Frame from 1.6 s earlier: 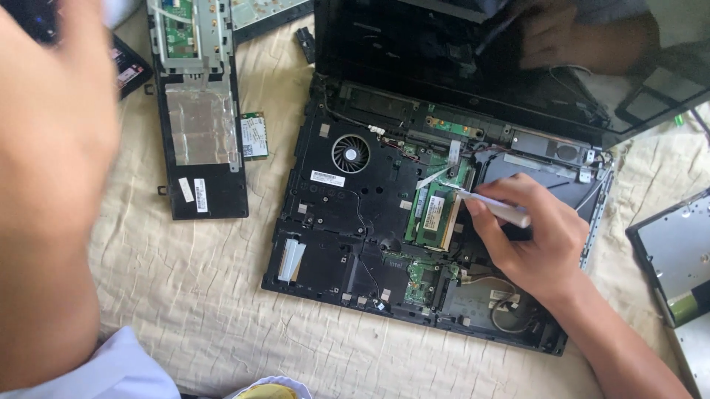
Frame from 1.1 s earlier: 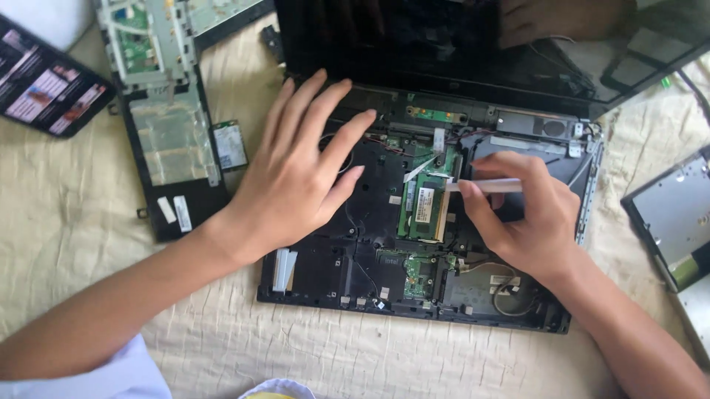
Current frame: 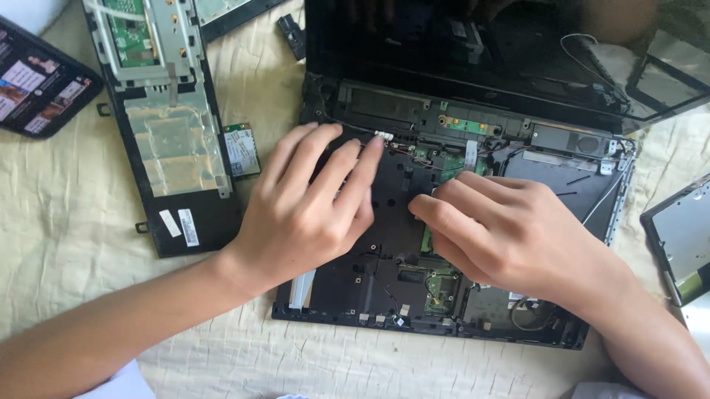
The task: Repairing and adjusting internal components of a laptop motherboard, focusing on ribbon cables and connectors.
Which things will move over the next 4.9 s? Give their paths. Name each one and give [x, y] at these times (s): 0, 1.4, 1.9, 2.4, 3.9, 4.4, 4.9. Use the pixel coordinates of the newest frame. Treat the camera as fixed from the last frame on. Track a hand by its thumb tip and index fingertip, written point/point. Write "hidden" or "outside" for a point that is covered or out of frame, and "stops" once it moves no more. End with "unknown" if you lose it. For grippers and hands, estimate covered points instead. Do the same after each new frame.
left hand: [363, 179]/[372, 137] [367, 176]/[400, 148] [360, 164]/[378, 142] [355, 163]/[364, 132] [387, 196]/[377, 135] [381, 217]/[380, 216] [365, 179]/[367, 141]
right hand: [441, 212]/[427, 199] [438, 216]/[429, 208] [427, 213]/[438, 211] [437, 214]/[416, 205] [430, 205]/[415, 186] [433, 212]/[417, 194] [461, 166]/[469, 153]

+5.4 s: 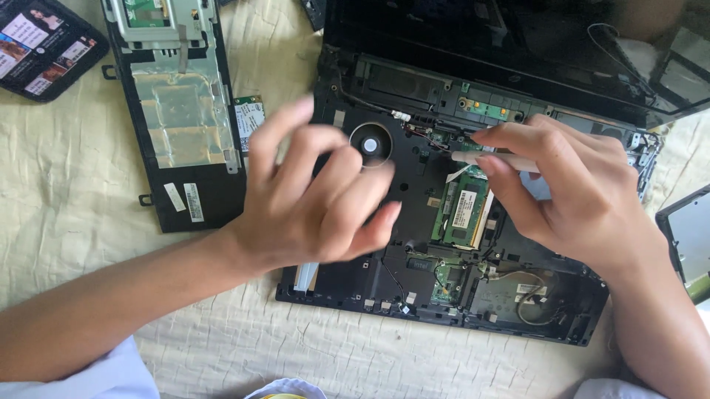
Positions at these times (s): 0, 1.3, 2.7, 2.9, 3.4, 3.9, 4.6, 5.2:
small white screwdriver: [497, 161] [448, 160] [431, 161] [430, 158] [427, 151] [424, 161] [419, 201] [413, 238]
left hand: [394, 186]/[382, 166] [373, 149]/[400, 110] [382, 151]/[390, 109] [380, 154]/[395, 116] [379, 158]/[394, 123] [378, 161]/[393, 129] [389, 199]/[384, 147] [355, 178]/[387, 146]
right hand: [486, 151]/[494, 136] [472, 155]/[457, 143] [448, 168]/[416, 156] [439, 168]/[415, 147] [443, 157]/[432, 144] [442, 154]/[434, 146] [440, 157]/[432, 147] [410, 229]/[394, 217]

